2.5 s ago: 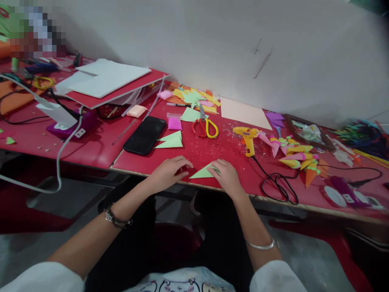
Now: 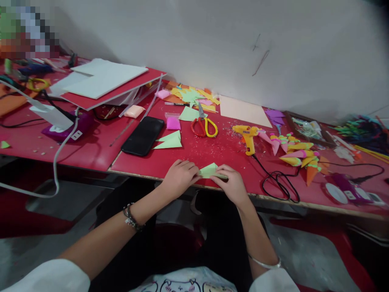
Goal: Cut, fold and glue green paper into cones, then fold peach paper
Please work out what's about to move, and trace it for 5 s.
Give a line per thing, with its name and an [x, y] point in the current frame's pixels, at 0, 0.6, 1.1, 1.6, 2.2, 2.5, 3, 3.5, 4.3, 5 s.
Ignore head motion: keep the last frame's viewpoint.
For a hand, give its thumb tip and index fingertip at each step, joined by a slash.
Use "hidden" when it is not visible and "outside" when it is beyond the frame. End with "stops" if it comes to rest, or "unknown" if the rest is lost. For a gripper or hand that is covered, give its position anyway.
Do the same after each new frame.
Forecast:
light green paper cone: [208, 170] [210, 171] [214, 169] [216, 170] [212, 169] [211, 170] [214, 170] [210, 168] [203, 165] [198, 155]
left hand: [200, 178]/[195, 176] [196, 174]/[193, 172] [200, 187]/[213, 178] [200, 199]/[215, 176] [185, 196]/[200, 173] [185, 193]/[199, 172] [185, 191]/[199, 172] [190, 192]/[200, 172] [195, 187]/[205, 174] [203, 177]/[207, 160]
right hand: [211, 176]/[212, 178] [211, 172]/[215, 175] [214, 172]/[217, 173] [215, 171]/[218, 174] [218, 171]/[221, 160] [204, 184]/[198, 173] [220, 187]/[218, 176] [218, 176]/[212, 161] [211, 170]/[203, 171] [247, 146]/[251, 141]

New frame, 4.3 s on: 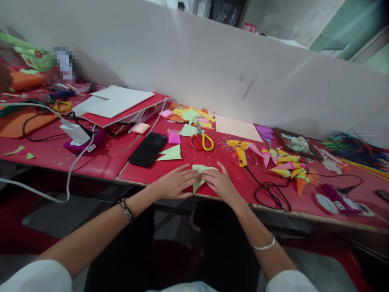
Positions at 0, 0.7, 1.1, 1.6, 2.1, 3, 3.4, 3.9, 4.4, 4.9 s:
light green paper cone: [200, 175] [196, 166] stops
yellow hot glue gun: [239, 148] [239, 148] [244, 149] [226, 167] [225, 167] [223, 164] [222, 160] [220, 154] [218, 148] [219, 151]
left hand: [193, 195]/[202, 183] [200, 186]/[204, 170] [196, 187]/[200, 171] [197, 187]/[199, 172] [196, 187]/[199, 172] [197, 187]/[200, 171] [196, 187]/[198, 167] stops
right hand: [207, 180]/[200, 180] [240, 158]/[244, 154] [240, 161]/[254, 154] [227, 177]/[234, 167] [230, 176]/[234, 165] [231, 173]/[233, 164] [230, 168]/[231, 159] [229, 162]/[230, 155] [220, 159]/[227, 148] [225, 162]/[229, 152]

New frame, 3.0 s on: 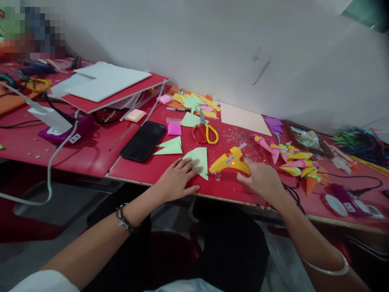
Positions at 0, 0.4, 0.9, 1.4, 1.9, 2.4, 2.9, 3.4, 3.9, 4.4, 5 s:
yellow hot glue gun: [230, 161] [229, 156] [227, 150] [225, 143] [226, 146] [230, 155] [228, 151] [228, 148] [231, 162] [256, 147] [257, 152]
left hand: [200, 187]/[203, 168] [199, 187]/[202, 163] [200, 187]/[202, 165] [199, 187]/[202, 165] [199, 186]/[202, 164] [200, 187]/[202, 164] [200, 187]/[202, 164] [199, 186]/[202, 164] [200, 186]/[203, 165] [197, 166]/[197, 150] [195, 163]/[193, 157]
right hand: [239, 172]/[241, 161] [238, 166]/[240, 156] [237, 159]/[238, 151] [227, 156]/[236, 142] [233, 159]/[237, 147] [239, 169]/[241, 156] [236, 163]/[238, 152] [237, 159]/[239, 150] [241, 173]/[242, 162] [259, 158]/[261, 154] [265, 170]/[269, 165]

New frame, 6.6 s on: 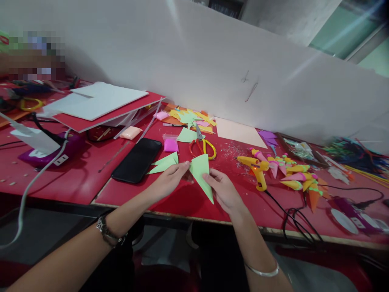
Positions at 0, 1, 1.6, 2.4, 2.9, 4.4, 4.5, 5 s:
light green paper cone: [201, 174] [208, 167] [203, 171] [199, 188] [197, 194] [199, 200] stops
left hand: [191, 162]/[195, 175] [195, 170]/[194, 174] [197, 172]/[195, 183] [198, 181]/[193, 191] [192, 172]/[191, 175] stops
right hand: [203, 175]/[198, 171] [207, 170]/[208, 167] [210, 172]/[204, 169] [200, 181]/[198, 184] [200, 183]/[196, 188] [197, 184]/[190, 188] [197, 185]/[189, 188] [198, 185]/[192, 186]

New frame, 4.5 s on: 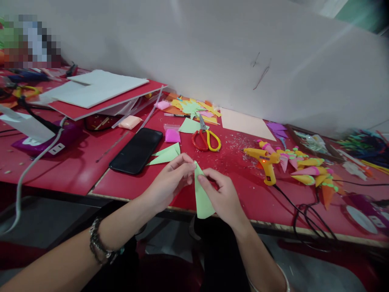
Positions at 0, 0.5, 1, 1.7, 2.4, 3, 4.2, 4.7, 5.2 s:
light green paper cone: [202, 193] [203, 194] [202, 190] [215, 172] [214, 171] [217, 175] [202, 188] [204, 187] [205, 185]
left hand: [197, 165]/[192, 168] [196, 164]/[194, 166] [194, 155]/[191, 159] [173, 148]/[170, 144] [191, 164]/[193, 166] [191, 164]/[192, 165] [192, 161]/[192, 168] [171, 140]/[177, 145] [182, 148]/[179, 163]
right hand: [200, 176]/[191, 180] [201, 177]/[195, 178] [210, 182]/[195, 170] [211, 177]/[209, 164] [207, 179]/[209, 162] [212, 183]/[213, 170] [202, 178]/[188, 183] [205, 177]/[193, 184] [204, 179]/[195, 182]

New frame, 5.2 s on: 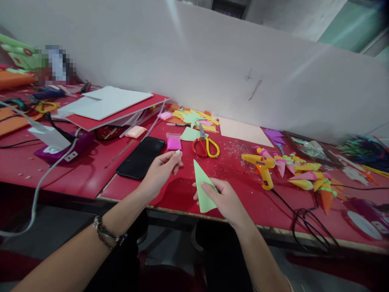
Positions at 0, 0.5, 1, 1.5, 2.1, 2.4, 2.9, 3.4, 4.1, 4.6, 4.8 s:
light green paper cone: [204, 188] [204, 189] [201, 191] [202, 191] [201, 192] [201, 192] [204, 191] [206, 188] [210, 176] [211, 176] [205, 180]
left hand: [182, 154]/[180, 167] [191, 160]/[192, 169] [184, 155]/[185, 166] [188, 158]/[184, 163] [186, 158]/[188, 156] [183, 154]/[181, 168] [191, 160]/[194, 160] [192, 159]/[196, 160] [189, 159]/[185, 174] [180, 152]/[187, 146] [189, 160]/[188, 163]
right hand: [203, 182]/[194, 186] [203, 182]/[194, 185] [201, 185]/[192, 187] [201, 185]/[192, 187] [200, 186]/[193, 190] [200, 187]/[193, 192] [204, 186]/[197, 178] [206, 184]/[200, 183] [215, 176]/[212, 179] [221, 174]/[220, 179] [214, 178]/[211, 182]

